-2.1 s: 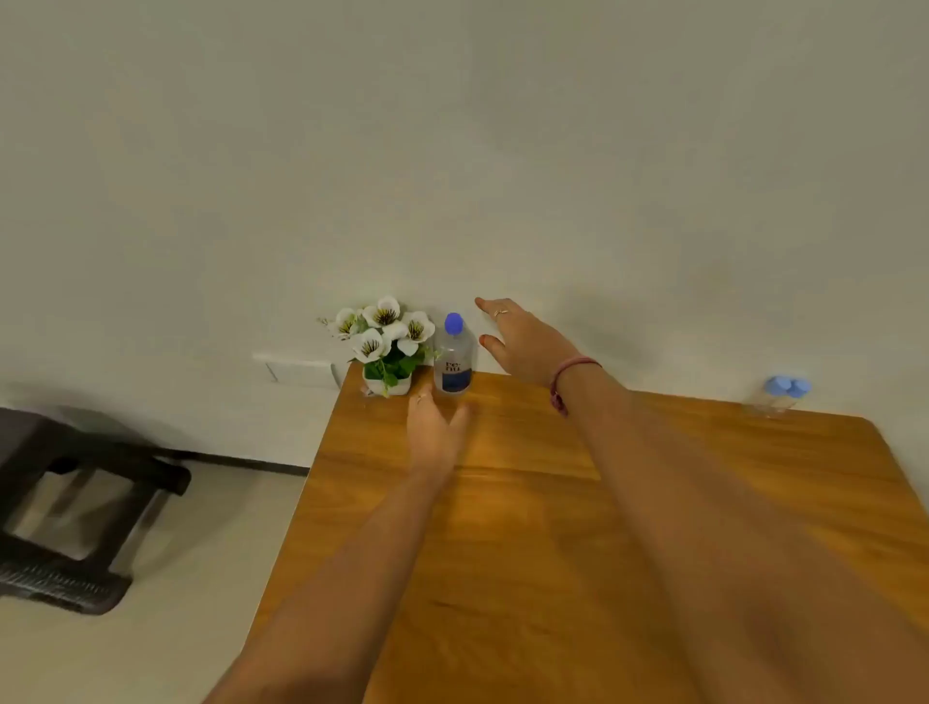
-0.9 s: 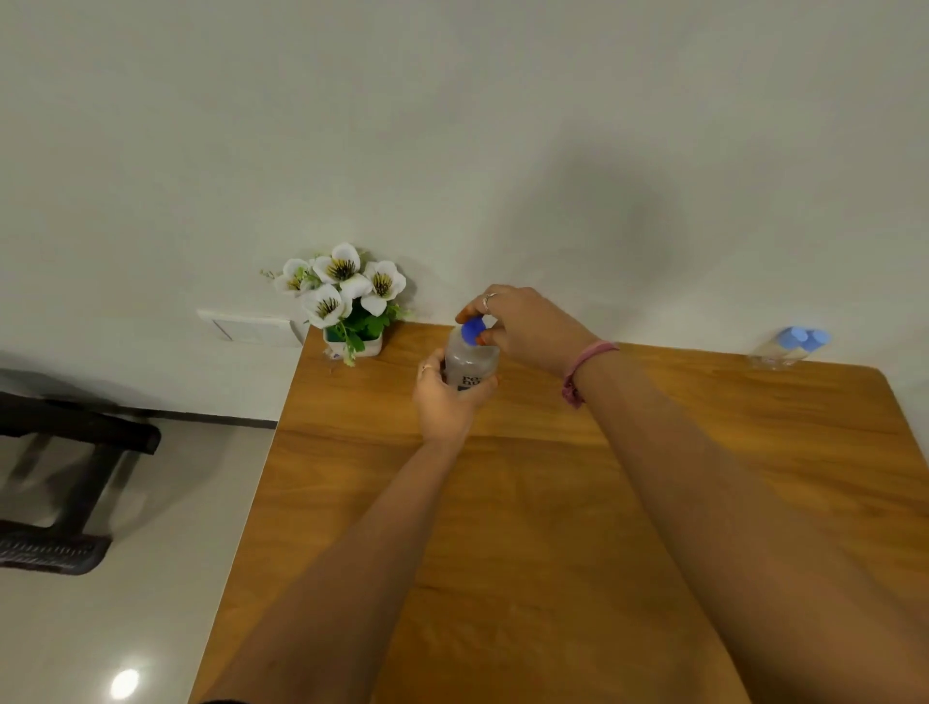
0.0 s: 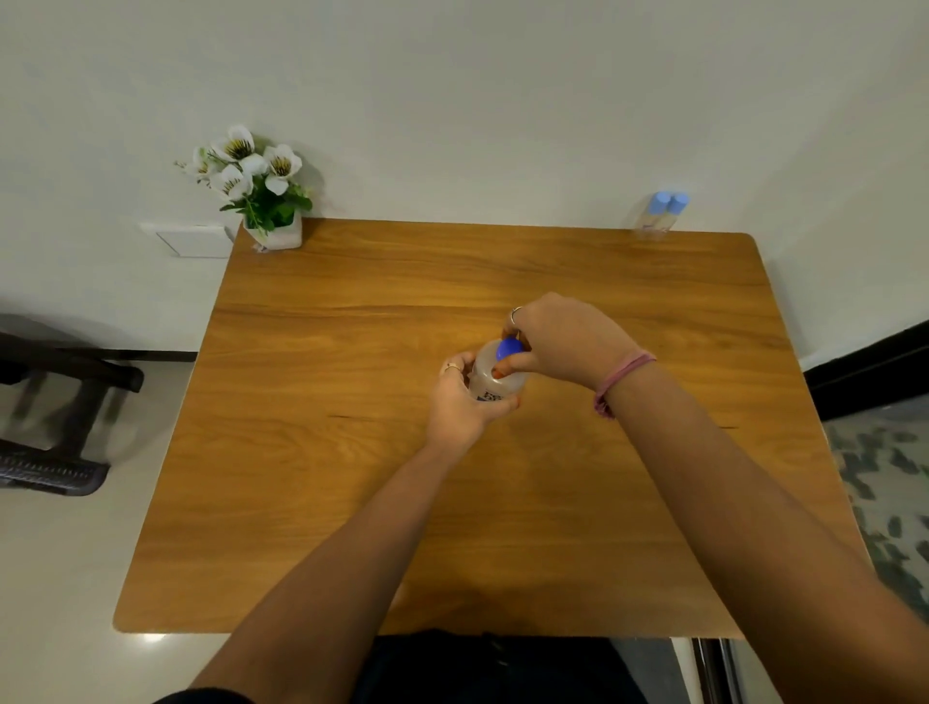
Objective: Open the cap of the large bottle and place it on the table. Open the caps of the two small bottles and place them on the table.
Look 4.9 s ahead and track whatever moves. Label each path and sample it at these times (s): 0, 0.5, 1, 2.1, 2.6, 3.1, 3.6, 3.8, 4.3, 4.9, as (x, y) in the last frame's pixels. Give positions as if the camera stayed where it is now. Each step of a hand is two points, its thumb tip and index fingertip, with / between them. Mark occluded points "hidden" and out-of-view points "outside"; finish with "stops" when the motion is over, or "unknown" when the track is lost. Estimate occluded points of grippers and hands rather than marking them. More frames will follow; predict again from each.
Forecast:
large clear bottle with blue label: (496, 373) (516, 388) stops
dark blue bottle cap: (509, 350) (528, 368) (530, 369) (551, 410) stops
small clear bottle: (649, 221) (649, 221) (649, 221) (649, 221) (649, 221) (646, 224) (583, 223) (502, 215) (387, 232) (323, 268)
small light blue cap: (659, 202) (659, 202) (659, 202) (659, 202) (659, 202) (656, 205) (602, 202) (533, 189) (400, 189) (334, 218)
left hand: (522, 400)/(481, 366) (542, 414)/(502, 379) (545, 415)/(501, 380) (446, 375)/(444, 353) (462, 317)/(465, 298) (470, 293)/(471, 274) (475, 286)/(474, 264) (500, 251)/(462, 199) (402, 232)/(409, 237) (351, 281)/(351, 264)
right hand: (493, 365)/(507, 335) (516, 373)/(512, 352) (523, 387)/(508, 346) (553, 421)/(556, 395) (640, 258)/(638, 239) (668, 209)/(657, 188) (603, 200)/(601, 190) (532, 185)/(532, 182) (396, 179)/(382, 177) (297, 221)/(321, 200)

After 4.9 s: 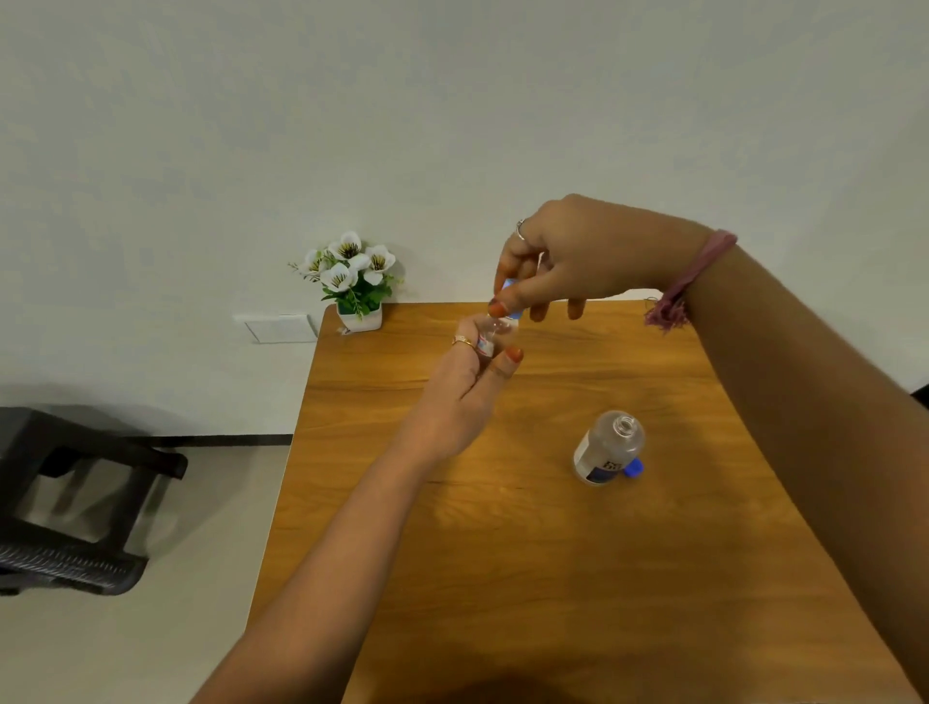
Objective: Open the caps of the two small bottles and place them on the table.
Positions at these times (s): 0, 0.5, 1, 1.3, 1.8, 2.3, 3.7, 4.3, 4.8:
small clear bottle: (493, 337) (498, 373) (542, 483) (553, 521) stops
small light blue cap: (511, 298) (523, 328) (597, 472) (596, 514) (599, 526) stops
small clear bottle: (701, 292) (701, 292) (701, 292) (701, 292) (701, 292) (701, 292) (589, 298) (517, 307) (544, 310)
small light blue cap: (712, 275) (712, 275) (712, 275) (712, 275) (712, 275) (712, 275) (625, 260) (530, 267) (561, 278)
left hand: (518, 346)/(515, 333) (529, 378)/(527, 361) (554, 504)/(535, 469) (562, 539)/(549, 501) (557, 546)/(548, 492) (492, 436)/(494, 412) (624, 289)/(595, 268) (535, 308)/(512, 289) (558, 317)/(535, 295)
right hand: (491, 301)/(493, 286) (505, 350)/(515, 333) (586, 495)/(603, 467) (591, 527)/(601, 499) (592, 541)/(605, 507) (690, 460)/(694, 440) (616, 241)/(622, 255) (524, 266)/(513, 250) (534, 279)/(543, 267)

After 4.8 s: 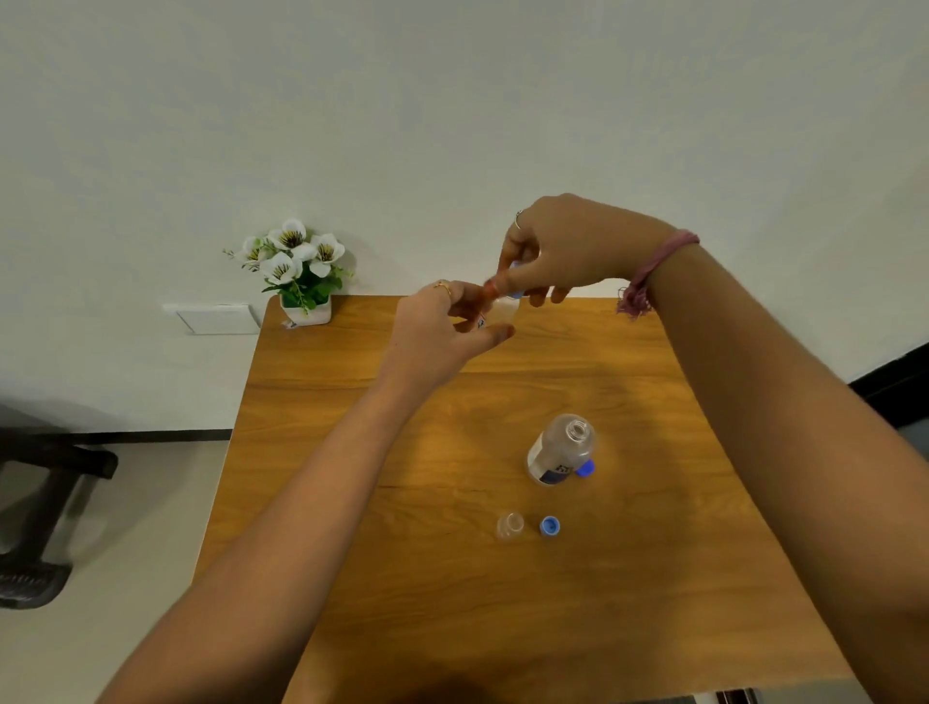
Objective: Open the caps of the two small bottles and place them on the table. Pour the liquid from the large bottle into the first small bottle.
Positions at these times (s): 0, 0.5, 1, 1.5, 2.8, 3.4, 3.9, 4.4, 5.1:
large clear bottle with blue label: (560, 450) (560, 450) (560, 450) (560, 450) (560, 450) (560, 432) (561, 268) (594, 132) (605, 100)
small clear bottle: (509, 525) (509, 525) (509, 525) (509, 525) (509, 525) (501, 476) (498, 271) (513, 172) (515, 151)
small clear bottle: (499, 312) (575, 331) (668, 408) (630, 511) (616, 519) stops
small light blue cap: (515, 283) (601, 292) (688, 391) (650, 506) (639, 510) stops
left hand: (511, 323)/(489, 299) (588, 342)/(568, 311) (680, 426)/(660, 394) (634, 522)/(617, 500) (527, 557)/(496, 479) (516, 497)/(504, 466) (516, 295)/(484, 257) (538, 195)/(507, 150) (547, 172)/(512, 121)
right hand: (487, 284)/(497, 270) (571, 306)/(585, 303) (667, 401)/(678, 379) (641, 518)/(637, 486) (587, 484)/(588, 413) (547, 454)/(570, 403) (536, 296)/(568, 220) (561, 181)/(596, 55) (588, 148)/(609, 8)

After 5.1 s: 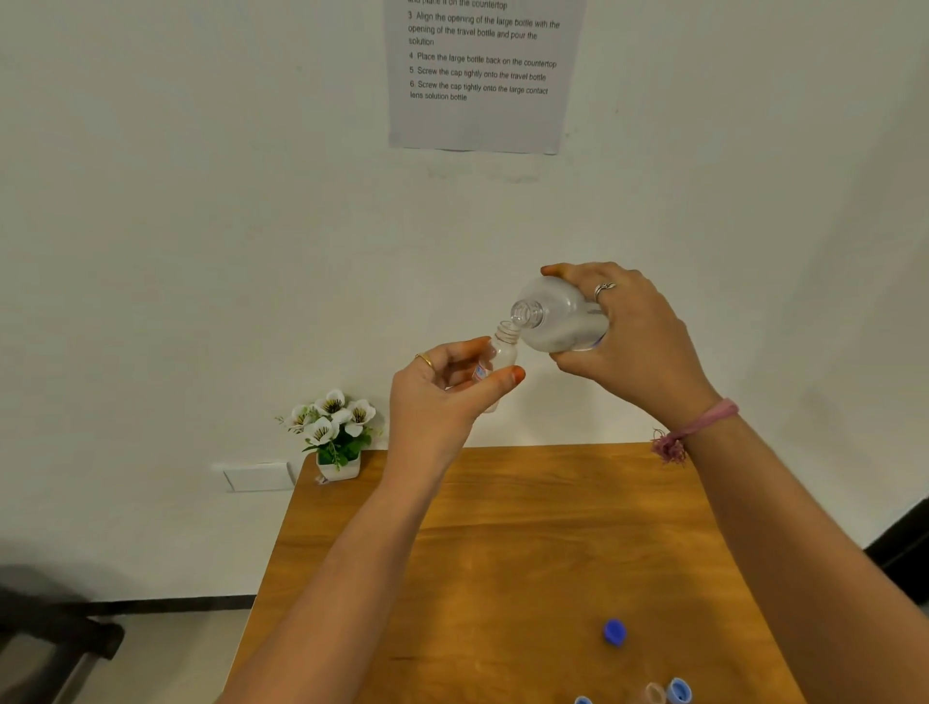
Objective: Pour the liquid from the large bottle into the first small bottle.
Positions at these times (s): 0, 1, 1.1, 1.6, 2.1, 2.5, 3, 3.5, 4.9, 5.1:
large clear bottle with blue label: (560, 316) (538, 303) stops
right hand: (552, 347)/(551, 271) (543, 331)/(528, 259) (543, 330)/(527, 258) (548, 328)/(528, 259) (552, 321)/(530, 254) stops

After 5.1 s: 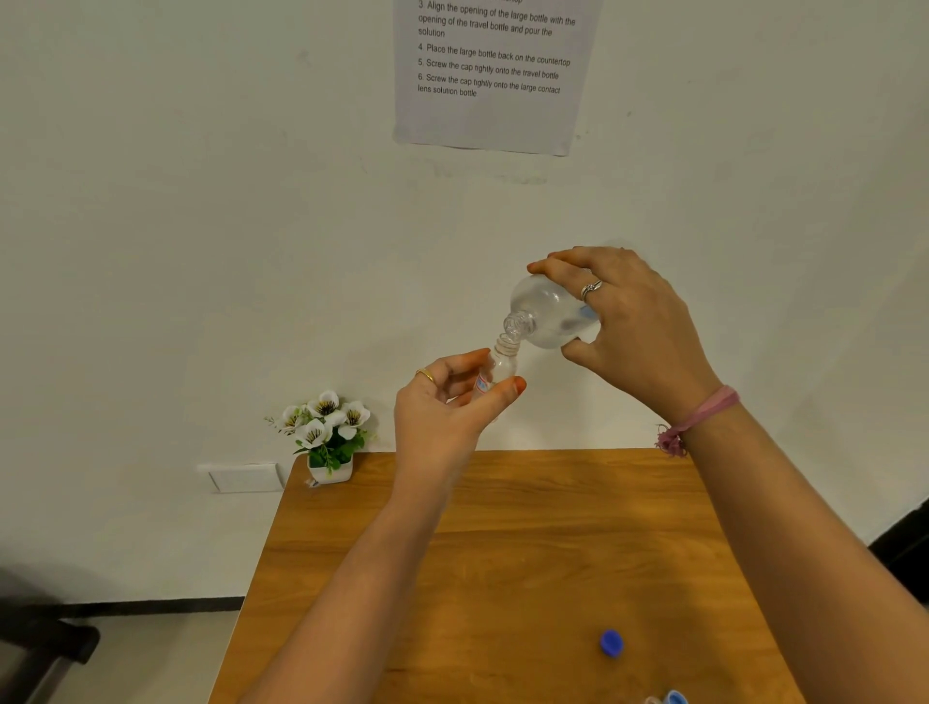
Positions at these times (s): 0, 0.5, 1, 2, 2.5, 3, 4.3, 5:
large clear bottle with blue label: (552, 311) (551, 309) (550, 309) (549, 311) (549, 312) (551, 316) (570, 323) (584, 329)
small clear bottle: (498, 369) (497, 369) (496, 369) (494, 371) (497, 370) (498, 373) (515, 380) (529, 385)
left hand: (521, 380)/(492, 352) (521, 381)/(490, 352) (517, 379)/(487, 351) (518, 381)/(488, 354) (518, 384)/(487, 355) (519, 388)/(488, 357) (538, 396)/(504, 363) (551, 402)/(516, 371)
right hand: (565, 332)/(542, 266) (566, 331)/(543, 266) (566, 331)/(541, 264) (562, 333)/(540, 266) (563, 335)/(540, 266) (566, 339)/(541, 268) (581, 352)/(559, 275) (593, 354)/(571, 284)

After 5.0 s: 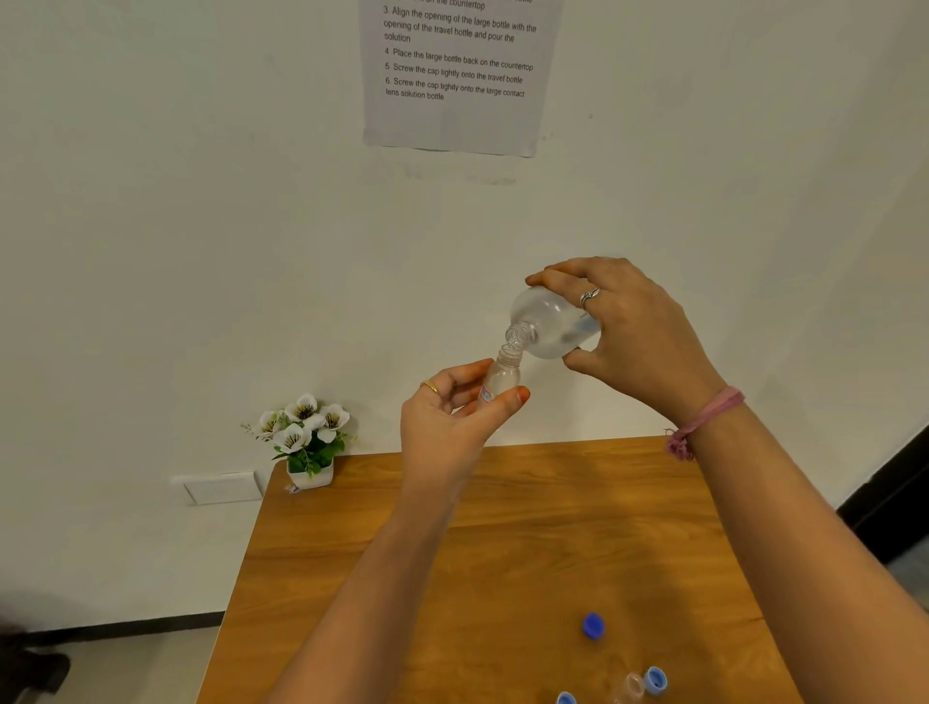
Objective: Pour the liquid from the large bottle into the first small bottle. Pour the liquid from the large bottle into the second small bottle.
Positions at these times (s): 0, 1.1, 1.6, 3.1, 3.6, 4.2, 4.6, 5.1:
large clear bottle with blue label: (553, 322) (565, 327) (578, 355) (607, 529) (612, 521) (622, 519) (614, 476) (596, 374)
small clear bottle: (502, 377) (513, 381) (519, 399) outside stops
small clear bottle: (629, 689) (629, 689) (629, 689) (629, 689) (629, 689) (626, 677) (588, 528) (552, 425)
left hand: (524, 392)/(490, 364) (535, 396)/(502, 366) (542, 411)/(509, 383) outside/(519, 685) (651, 702)/(588, 612) (646, 687)/(625, 648) (607, 546)/(592, 512) (573, 437)/(540, 400)
right hand: (562, 346)/(539, 279) (574, 351)/(552, 281) (572, 387)/(565, 312) (600, 558)/(595, 496) (606, 550)/(602, 490) (618, 547)/(614, 484) (605, 510)/(602, 439) (579, 414)/(578, 334)

